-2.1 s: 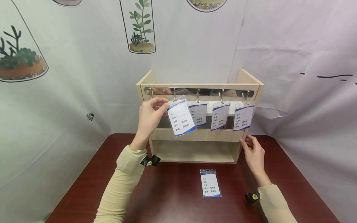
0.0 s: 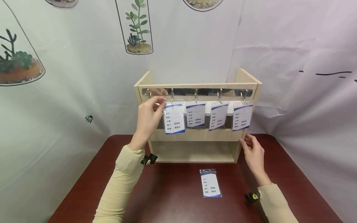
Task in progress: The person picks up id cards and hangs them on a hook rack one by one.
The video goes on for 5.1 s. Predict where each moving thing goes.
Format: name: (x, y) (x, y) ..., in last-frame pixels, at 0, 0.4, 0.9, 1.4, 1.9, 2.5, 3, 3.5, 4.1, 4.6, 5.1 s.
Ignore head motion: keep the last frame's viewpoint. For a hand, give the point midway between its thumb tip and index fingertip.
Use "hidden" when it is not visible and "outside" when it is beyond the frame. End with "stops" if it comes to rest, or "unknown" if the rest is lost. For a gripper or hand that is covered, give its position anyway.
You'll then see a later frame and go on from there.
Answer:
left hand: (162, 101) (162, 100) (162, 102) (161, 104) (161, 112) (161, 131) (165, 144) (174, 155) (189, 161) (200, 165) (203, 169)

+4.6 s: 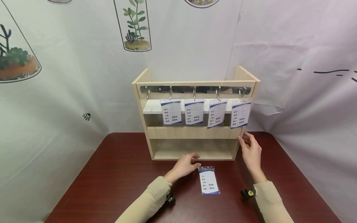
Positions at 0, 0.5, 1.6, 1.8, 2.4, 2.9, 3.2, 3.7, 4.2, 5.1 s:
blue and white ID card: (209, 181) (209, 181) (210, 183) (210, 186) (212, 192) (214, 194) (211, 188) (195, 180) (173, 175) (147, 153)
left hand: (198, 163) (201, 167) (200, 177) (201, 179) (200, 181) (199, 185) (194, 183) (181, 175) (164, 165) (140, 142)

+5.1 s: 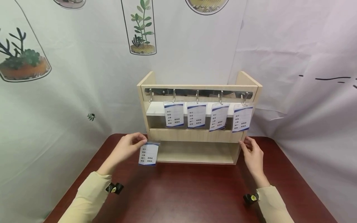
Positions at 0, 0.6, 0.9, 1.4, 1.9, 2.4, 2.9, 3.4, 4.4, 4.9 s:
blue and white ID card: (149, 154) (145, 132) (149, 121) (151, 117) (151, 119) (149, 119) (150, 119) (153, 118) (156, 118) hidden
left hand: (142, 142) (136, 120) (139, 108) (141, 101) (142, 101) (142, 102) (143, 103) stops

